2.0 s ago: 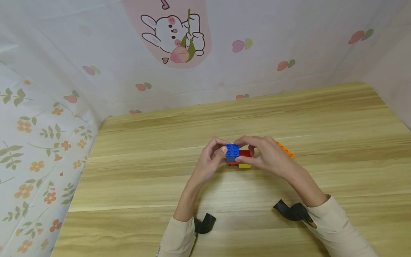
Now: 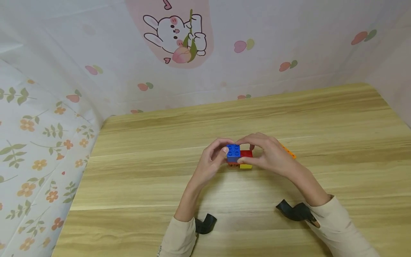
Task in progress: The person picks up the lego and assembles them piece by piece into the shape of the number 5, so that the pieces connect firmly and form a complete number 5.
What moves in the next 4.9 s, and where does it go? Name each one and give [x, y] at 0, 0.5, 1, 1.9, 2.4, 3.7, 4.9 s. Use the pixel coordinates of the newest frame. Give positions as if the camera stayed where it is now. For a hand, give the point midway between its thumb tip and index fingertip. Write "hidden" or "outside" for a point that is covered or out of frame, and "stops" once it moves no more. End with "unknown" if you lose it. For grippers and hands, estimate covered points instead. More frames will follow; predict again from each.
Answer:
orange flat lego plate: [290, 152] [290, 152] [290, 152] [282, 151] [281, 149] [260, 143] [242, 147]
left hand: [234, 146] [235, 147] [235, 147] [235, 147] [233, 143] [230, 141] [229, 137]
right hand: [241, 155] [264, 145] [283, 145] [284, 154] [283, 150] [259, 144] [245, 147]

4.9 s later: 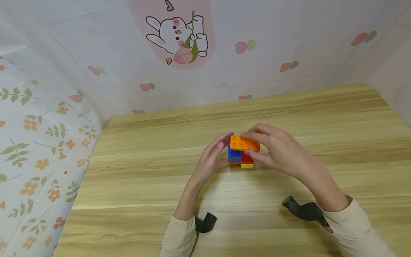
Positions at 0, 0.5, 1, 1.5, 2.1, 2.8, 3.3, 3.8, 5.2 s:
left hand: [230, 137] [232, 138] [233, 139] [233, 140] [235, 143] stops

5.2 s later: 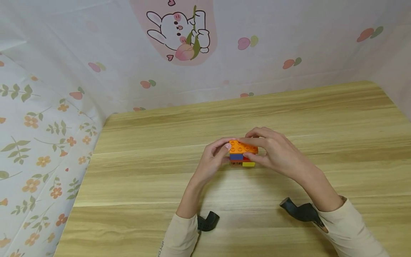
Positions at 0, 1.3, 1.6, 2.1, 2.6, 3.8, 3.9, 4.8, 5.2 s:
left hand: [237, 143] [237, 143] [237, 143] [237, 143] [237, 143] [229, 136] [226, 135] [213, 149] [226, 161]
right hand: [245, 150] [245, 150] [246, 150] [246, 150] [245, 150] [248, 146] [249, 146] [271, 159] [263, 164]

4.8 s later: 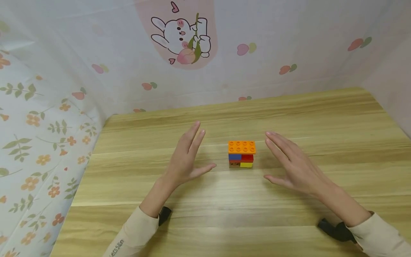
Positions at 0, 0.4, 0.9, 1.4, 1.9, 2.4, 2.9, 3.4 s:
orange flat lego plate: [241, 147] [241, 147] [242, 146] [240, 134] [238, 131] [237, 131] [238, 134] [238, 141]
blue, red and yellow lego assembly: [241, 160] [241, 160] [241, 159] [240, 153] [240, 151] [239, 152] [240, 156] [241, 161]
left hand: [213, 149] [225, 160] [229, 160] [232, 151] [232, 149] [232, 151] [233, 155] [234, 161]
right hand: [268, 159] [261, 164] [256, 163] [255, 153] [252, 149] [250, 151] [250, 154] [251, 160]

